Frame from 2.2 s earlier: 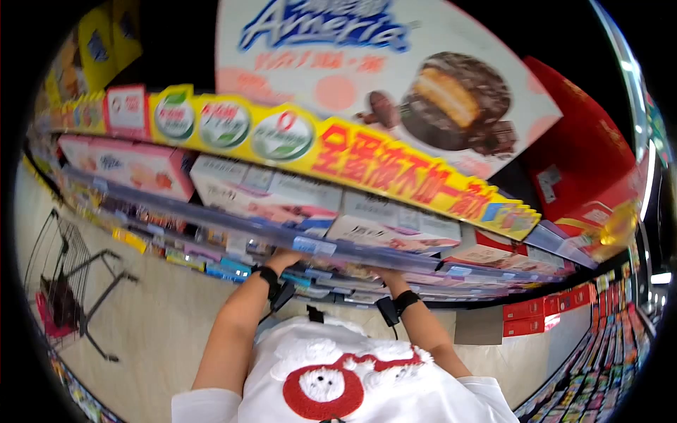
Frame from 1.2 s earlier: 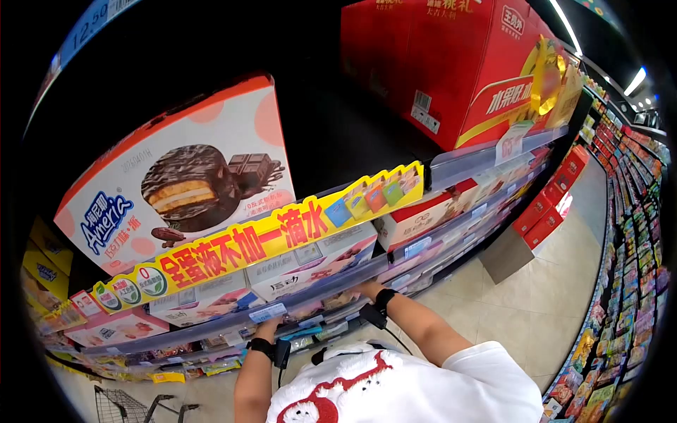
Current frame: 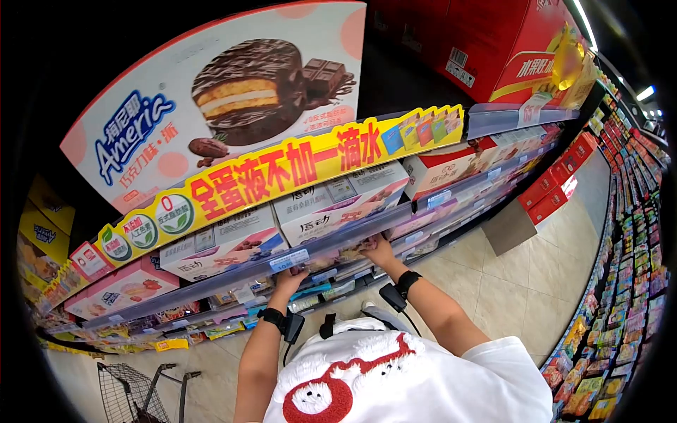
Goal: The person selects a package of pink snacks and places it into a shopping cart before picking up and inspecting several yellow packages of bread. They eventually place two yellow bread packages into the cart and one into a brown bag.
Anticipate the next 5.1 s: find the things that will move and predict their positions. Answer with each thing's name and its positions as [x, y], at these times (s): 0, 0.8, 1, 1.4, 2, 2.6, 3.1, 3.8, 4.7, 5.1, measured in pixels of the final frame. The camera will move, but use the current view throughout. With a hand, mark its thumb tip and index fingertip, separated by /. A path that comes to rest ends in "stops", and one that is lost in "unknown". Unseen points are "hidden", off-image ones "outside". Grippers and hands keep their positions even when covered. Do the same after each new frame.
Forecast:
pink and clear snack package: [333, 257] [339, 285] [359, 301] [395, 324] [344, 269] [337, 255] [335, 258] [338, 259] [327, 253] [327, 253]
left hand: [306, 271]/[297, 267] [304, 314]/[279, 280] [320, 320]/[302, 296] [358, 340]/[337, 322] [311, 301]/[285, 276] [297, 268]/[290, 261] [293, 252]/[281, 243] [305, 258]/[296, 254] [293, 343]/[295, 348] [270, 395]/[275, 398]
right hand: [360, 252]/[368, 233] [385, 293]/[389, 256] [409, 294]/[413, 267] [438, 308]/[442, 286] [386, 264]/[391, 240] [371, 227]/[371, 221] [359, 217]/[359, 211] [357, 231]/[358, 220] [362, 317]/[371, 311] [383, 371]/[385, 370]

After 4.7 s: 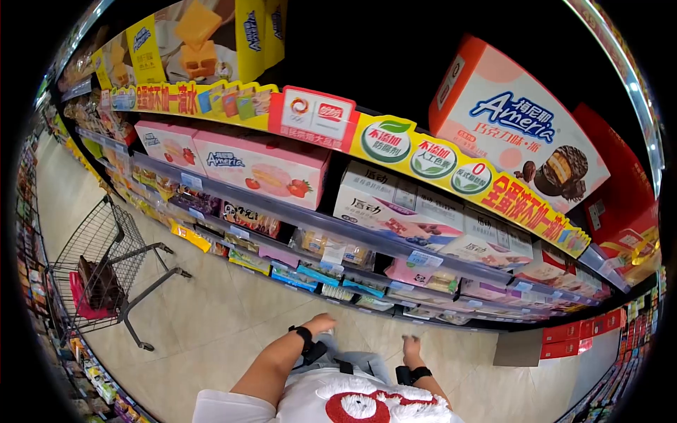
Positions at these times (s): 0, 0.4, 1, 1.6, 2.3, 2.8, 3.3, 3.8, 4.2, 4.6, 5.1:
metal shopping cart: [100, 270] [100, 270] [100, 270] [100, 270] [101, 273] [98, 262] [91, 248] [96, 228] [105, 219] [84, 250] [84, 250]
left hand: [338, 321]/[332, 326] [268, 348]/[268, 353] [217, 381]/[219, 382] [103, 366]/[106, 367] [74, 308]/[69, 302] [67, 286]/[67, 288] [64, 260]/[65, 261] [77, 242]/[75, 238] [95, 229]/[95, 223] [128, 199]/[133, 184] [148, 174]/[156, 172]
right hand: [403, 337]/[411, 337] [375, 390]/[374, 391] [311, 415]/[314, 416] [139, 323]/[144, 320] [92, 279]/[98, 274] [84, 261]/[86, 259] [75, 246]/[75, 242] [97, 223]/[101, 208] [129, 222]/[143, 219] [141, 207]/[155, 203] [172, 178]/[179, 176]

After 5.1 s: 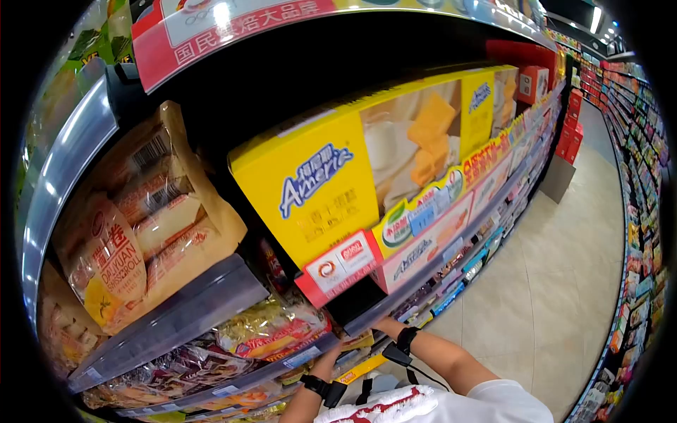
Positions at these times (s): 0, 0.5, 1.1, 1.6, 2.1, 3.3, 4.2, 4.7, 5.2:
yellow bread package: [355, 345] [373, 342] [399, 377] outside outside outside outside outside outside
left hand: [343, 343]/[337, 337] [361, 338]/[345, 328] [409, 393]/[385, 387] outside outside outside outside unknown
right hand: [359, 321]/[360, 312] [363, 317]/[364, 310] [397, 372]/[396, 361] outside/[364, 407] outside outside outside unknown

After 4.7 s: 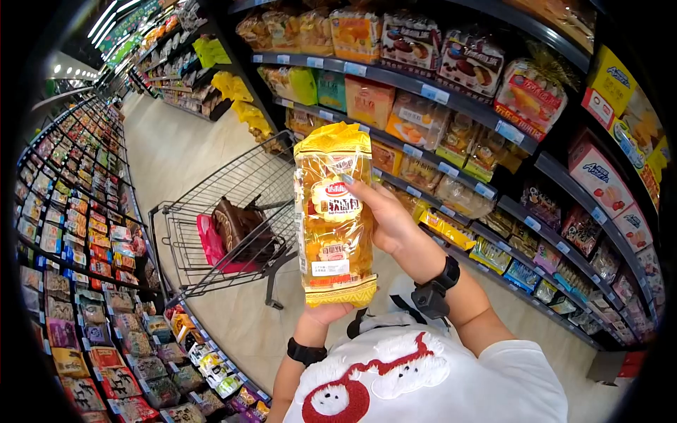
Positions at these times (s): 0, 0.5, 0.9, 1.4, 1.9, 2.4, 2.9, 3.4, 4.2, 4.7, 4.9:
yellow bread package: [335, 217] [290, 201] [267, 184] [267, 190] [278, 211] [283, 220] [277, 218] stops
left hand: [322, 262]/[354, 257] [256, 231]/[275, 222] [246, 191]/[245, 187] [251, 189]/[253, 190] [260, 208]/[264, 211] [265, 219]/[268, 222] [262, 228]/[265, 231] [285, 192]/[290, 189] [447, 187]/[449, 186] [477, 157]/[471, 152] [478, 163]/[470, 154]
right hand: [352, 181]/[341, 178] [270, 160]/[281, 164] [250, 147]/[260, 155] [251, 168]/[262, 168] [265, 196]/[280, 195] [272, 209]/[281, 206] [275, 203]/[279, 203] [330, 194]/[328, 185] [464, 210]/[467, 208] [489, 160]/[498, 159] [491, 159]/[494, 160]

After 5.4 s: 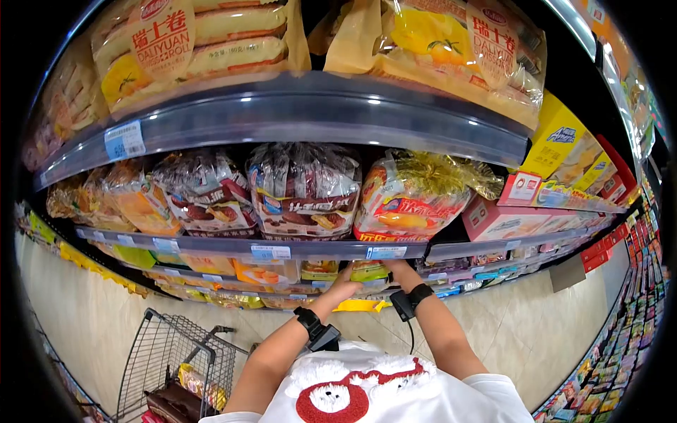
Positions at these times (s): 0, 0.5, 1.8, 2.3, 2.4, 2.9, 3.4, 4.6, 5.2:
yellow bread package with lime-green ends: [369, 271] [396, 292] outside outside outside outside outside outside outside
left hand: [363, 286]/[354, 263] [395, 325]/[383, 290] outside outside outside outside outside outside outside
right hand: [377, 254]/[376, 252] [405, 287]/[400, 278] outside outside outside outside outside outside outside

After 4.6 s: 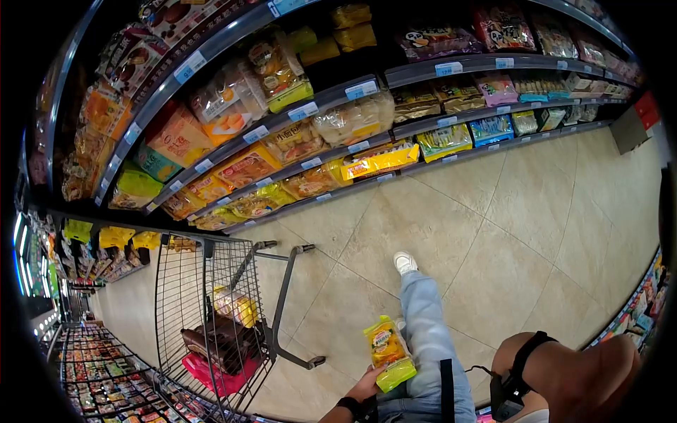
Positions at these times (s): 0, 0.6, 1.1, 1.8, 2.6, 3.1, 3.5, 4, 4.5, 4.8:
yellow bread package with lime-green ends: [389, 353] [389, 351] [388, 351] outside outside outside outside hidden outside hidden
left hand: [385, 365]/[390, 361] [385, 363]/[388, 359] [384, 363]/[389, 359] outside outside outside outside unknown

